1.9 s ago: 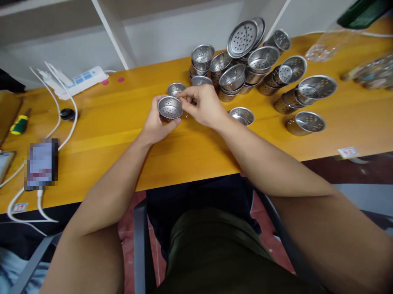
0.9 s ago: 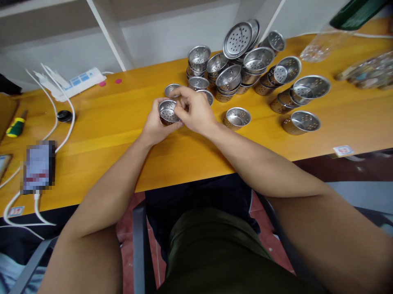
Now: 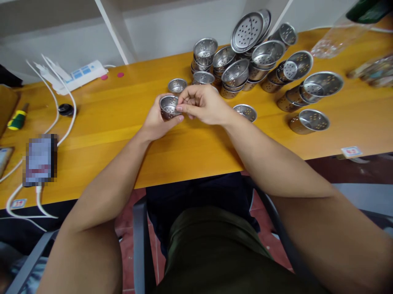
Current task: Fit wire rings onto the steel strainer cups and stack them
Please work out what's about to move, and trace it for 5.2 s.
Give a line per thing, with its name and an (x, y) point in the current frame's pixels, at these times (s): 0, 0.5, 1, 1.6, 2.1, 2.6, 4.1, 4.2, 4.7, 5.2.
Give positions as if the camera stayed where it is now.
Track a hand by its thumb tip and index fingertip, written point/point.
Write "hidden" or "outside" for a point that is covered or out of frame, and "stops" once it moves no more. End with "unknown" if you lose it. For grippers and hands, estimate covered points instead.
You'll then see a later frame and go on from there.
small perforated steel cup: (170, 106) (170, 106) (170, 106) (168, 102) (226, 47) hidden (184, 85) (178, 82) (169, 75) (169, 75)
small perforated steel cup: (205, 95) (205, 95) (205, 95) (205, 95) (205, 95) (205, 95) (179, 93) (175, 91) (166, 81) (166, 81)
small perforated steel cup: hidden hidden hidden hidden (203, 107) (203, 107) (178, 99) (174, 96) (164, 86) (164, 86)
small perforated steel cup: hidden hidden hidden hidden (202, 112) (202, 112) (179, 104) (174, 101) (167, 96) (167, 96)
small perforated steel cup: (245, 114) (245, 114) (245, 114) (245, 114) (245, 114) (245, 114) (215, 94) stops
round perforated steel plate: (247, 32) (247, 32) (247, 32) (247, 32) (247, 32) (247, 32) (247, 32) (247, 32) (258, 89) (254, 106)
left hand: (181, 123)/(174, 97) (181, 123)/(174, 97) (181, 124)/(175, 96) (179, 119)/(168, 87) (177, 117)/(162, 86) (176, 115)/(162, 90) (177, 117)/(174, 107) stops
right hand: (169, 115)/(179, 108) (167, 113)/(178, 109) (165, 117)/(178, 110) (165, 121)/(164, 110) (205, 72)/(221, 37) unknown

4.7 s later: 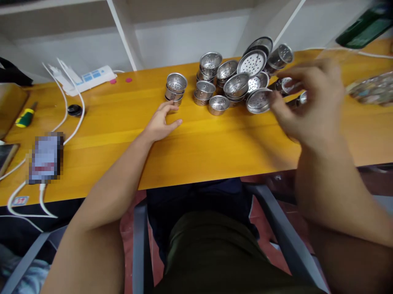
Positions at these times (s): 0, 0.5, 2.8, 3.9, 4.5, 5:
small perforated steel cup: (176, 83) (176, 83) (129, 104) (134, 105) stops
small perforated steel cup: (175, 91) (175, 91) (175, 91) (175, 118) (174, 116) (146, 104)
round perforated steel plate: (260, 100) (255, 115) (267, 104) stops
left hand: (179, 124)/(178, 110) (180, 124)/(177, 111) (142, 105)/(139, 96) (186, 137)/(184, 106) (181, 135)/(178, 102) unknown
right hand: (261, 102)/(258, 86) (249, 119)/(246, 114) (188, 123)/(192, 117) (180, 131)/(186, 129) (187, 126)/(191, 120) (189, 141)/(190, 135)

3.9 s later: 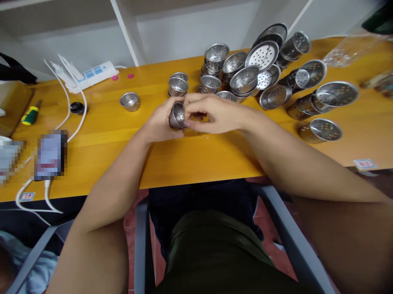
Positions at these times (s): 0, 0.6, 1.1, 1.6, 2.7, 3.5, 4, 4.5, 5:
small perforated steel cup: (177, 115) (176, 113) (146, 100) (126, 92) (131, 94) stops
small perforated steel cup: (178, 87) (178, 87) (178, 87) (181, 87) (178, 99) (118, 78) (124, 85) (127, 88) (127, 88)
small perforated steel cup: (177, 98) (177, 98) (177, 98) (177, 98) (177, 98) (177, 98) (172, 110) (176, 109) (177, 106)
right hand: (182, 128)/(189, 127) (190, 124)/(195, 117) (192, 139)/(193, 133) (180, 107)/(174, 94) (179, 113)/(179, 114) (191, 139)/(196, 135) (182, 121)/(179, 116) (180, 121)/(178, 123) (176, 114)/(188, 111)

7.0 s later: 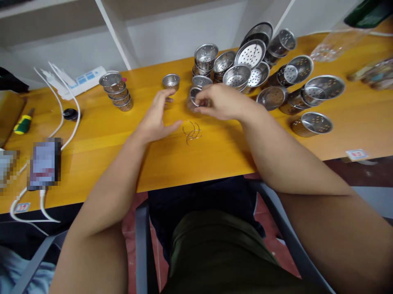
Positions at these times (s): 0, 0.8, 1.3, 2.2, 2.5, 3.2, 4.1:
small perforated steel cup: (196, 99) (171, 101) (148, 86) (99, 70) (108, 74) stops
small perforated steel cup: (201, 81) (201, 81) (201, 81) (201, 81) (201, 81) (199, 83) (171, 105)
small perforated steel cup: (198, 94) (198, 94) (198, 94) (198, 94) (198, 94) (196, 94) (168, 115)
left hand: (185, 127)/(175, 92) (184, 116)/(175, 90) (177, 97)/(156, 55) (102, 91)/(86, 66) (119, 87)/(106, 75) (132, 85)/(108, 60) (185, 122)/(174, 99)
right hand: (189, 113)/(198, 111) (165, 107)/(170, 109) (177, 109)/(184, 108) (178, 129)/(176, 129) (178, 129)/(176, 130) (191, 101)/(195, 91) (168, 112)/(174, 108)

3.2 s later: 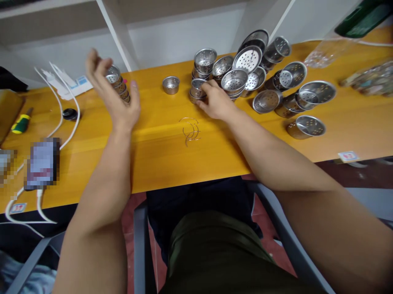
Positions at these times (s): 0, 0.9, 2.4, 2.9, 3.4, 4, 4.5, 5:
small perforated steel cup: (198, 86) (171, 106) (151, 96) (153, 97) (154, 102) stops
small perforated steel cup: (196, 96) (168, 116) (147, 107) (143, 105) (171, 114) (173, 108) (174, 107) (169, 104)
left hand: (133, 87)/(110, 62) (185, 123)/(174, 100) (162, 103)/(147, 91) (158, 103)/(142, 99) (184, 122)/(171, 86) (183, 124)/(176, 102) (183, 122)/(177, 101) (181, 124)/(167, 97)
right hand: (191, 103)/(194, 94) (168, 113)/(174, 110) (188, 130)/(190, 128) (183, 127)/(183, 127) (177, 122)/(167, 123) (171, 122)/(182, 116) (166, 119)/(179, 113) (182, 117)/(188, 113)

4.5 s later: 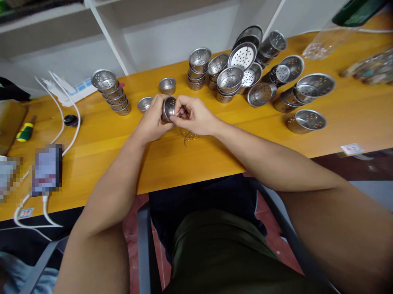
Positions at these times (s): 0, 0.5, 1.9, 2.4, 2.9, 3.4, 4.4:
small perforated steel cup: (167, 87) (167, 87) (167, 87) (167, 87) (167, 87) (167, 87) (173, 105)
small perforated steel cup: (170, 109) (162, 107) (144, 99) (146, 98) stops
left hand: (180, 123)/(173, 103) (179, 125)/(164, 98) (158, 103)/(143, 90) (159, 104)/(143, 90) (157, 106)/(143, 91) (165, 108)/(142, 81) (186, 116)/(173, 93)
right hand: (164, 121)/(177, 115) (178, 118)/(185, 114) (180, 128)/(181, 128) (181, 131)/(181, 131) (179, 129)/(180, 129) (175, 95)/(163, 84) (166, 98)/(181, 107)

